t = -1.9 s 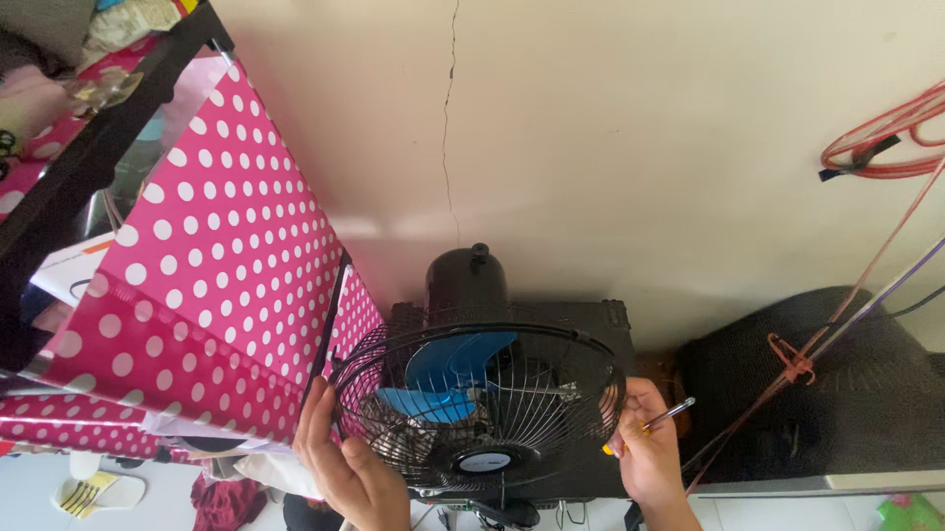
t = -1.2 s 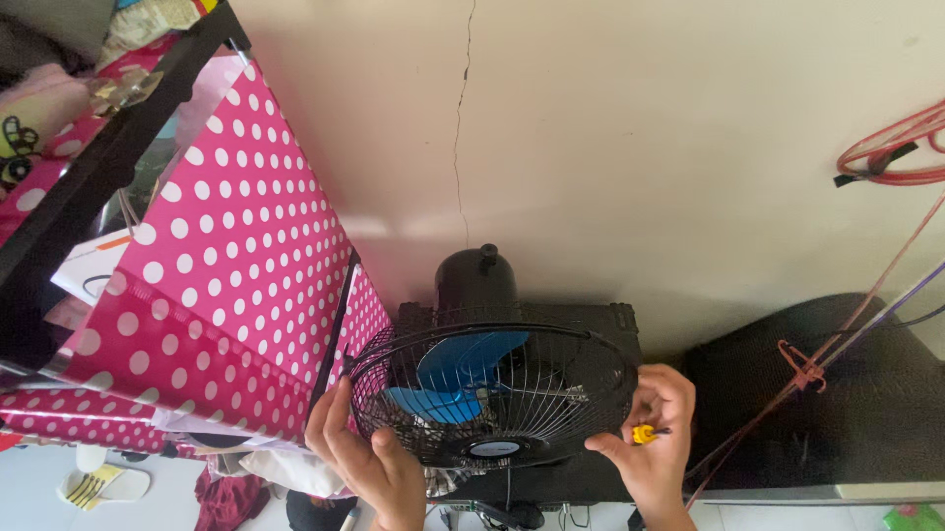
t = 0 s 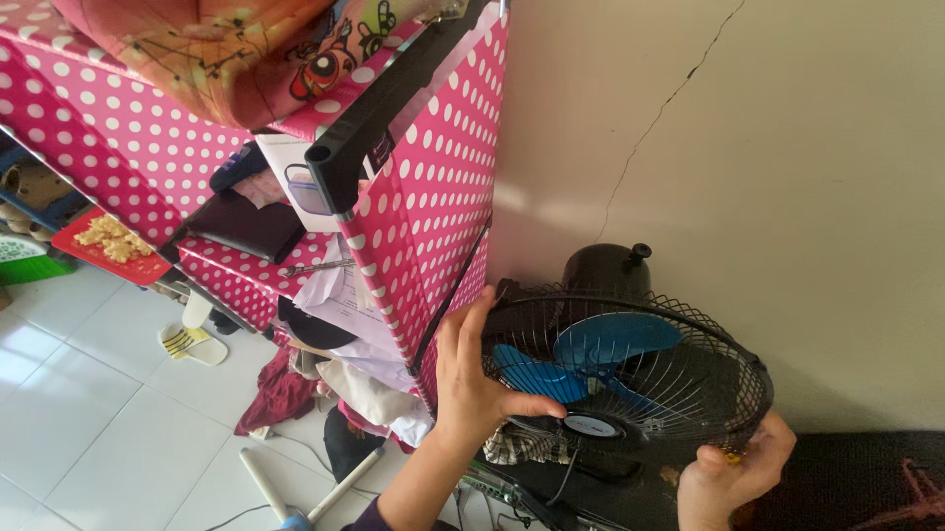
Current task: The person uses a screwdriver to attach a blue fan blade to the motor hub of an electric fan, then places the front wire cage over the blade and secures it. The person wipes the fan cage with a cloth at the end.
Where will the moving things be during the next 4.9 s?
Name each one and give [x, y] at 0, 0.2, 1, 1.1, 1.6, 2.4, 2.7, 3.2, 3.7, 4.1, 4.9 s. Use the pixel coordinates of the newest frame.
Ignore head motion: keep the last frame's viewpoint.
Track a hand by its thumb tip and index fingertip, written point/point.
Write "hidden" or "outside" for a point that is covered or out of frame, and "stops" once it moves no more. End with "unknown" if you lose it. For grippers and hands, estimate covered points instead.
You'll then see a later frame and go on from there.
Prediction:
yellow-handled screwdriver: [731, 456] [730, 456] [730, 463] [730, 462] [726, 469] [720, 469] [693, 497] [641, 507] [643, 503] [647, 503] [627, 488]
left hand: [565, 413]/[483, 292] [565, 416]/[491, 290] [462, 383]/[449, 318] [463, 408]/[450, 347] [482, 413]/[464, 368] [479, 419]/[472, 371] [500, 440]/[460, 364] [493, 433]/[444, 358] [494, 432]/[445, 359] [492, 429]/[439, 354] [506, 434]/[447, 359]
right hand: [710, 446]/[754, 418] [709, 447]/[750, 422] [708, 464]/[752, 423] [707, 465]/[752, 424] [697, 468]/[745, 435] [687, 471]/[735, 437] [729, 482]/[698, 441] [636, 474]/[636, 479] [636, 471]/[636, 474] [637, 467]/[628, 474] [631, 448]/[607, 456]

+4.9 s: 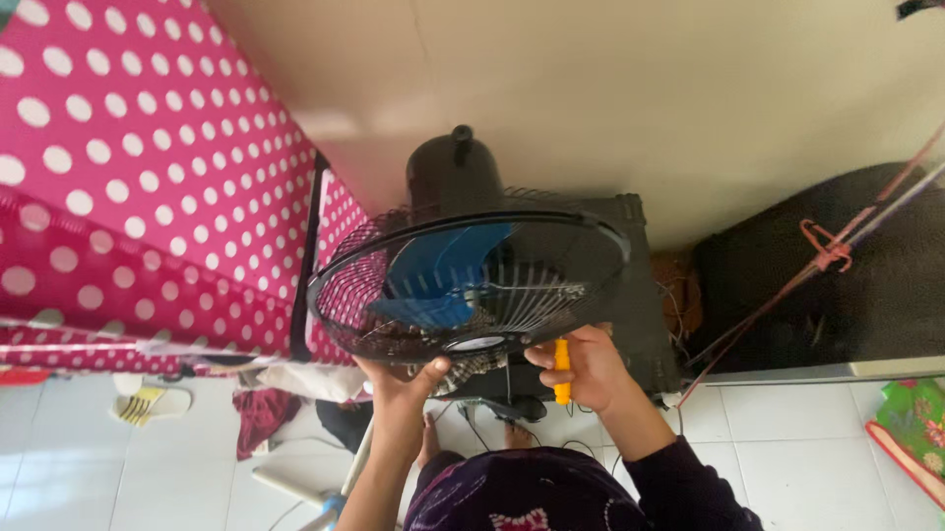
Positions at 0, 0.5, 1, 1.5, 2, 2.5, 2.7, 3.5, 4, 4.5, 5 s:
yellow-handled screwdriver: [563, 361] [572, 350] [581, 339] stops
checkered cloth: [462, 369] [432, 366] [485, 405] [590, 267] [467, 291] [739, 252] [561, 117] [506, 214] [684, 297] [608, 372] [433, 347]
left hand: [445, 366]/[368, 324] [431, 367]/[416, 336] [479, 416]/[504, 401] [354, 289]/[363, 241] [318, 303]/[384, 250] [408, 266]/[383, 227] [485, 272]/[427, 212] [467, 296]/[419, 247] [492, 279]/[438, 236] [373, 278]/[423, 213] [366, 245]/[433, 190]
right hand: [564, 323]/[546, 338] [596, 319]/[594, 287] [501, 448]/[491, 404] [571, 304]/[597, 263] [431, 321]/[419, 310] [753, 234]/[770, 204] [589, 150]/[565, 101] [553, 249]/[541, 212] [641, 313]/[644, 294] [552, 364]/[560, 352] [426, 363]/[409, 349]

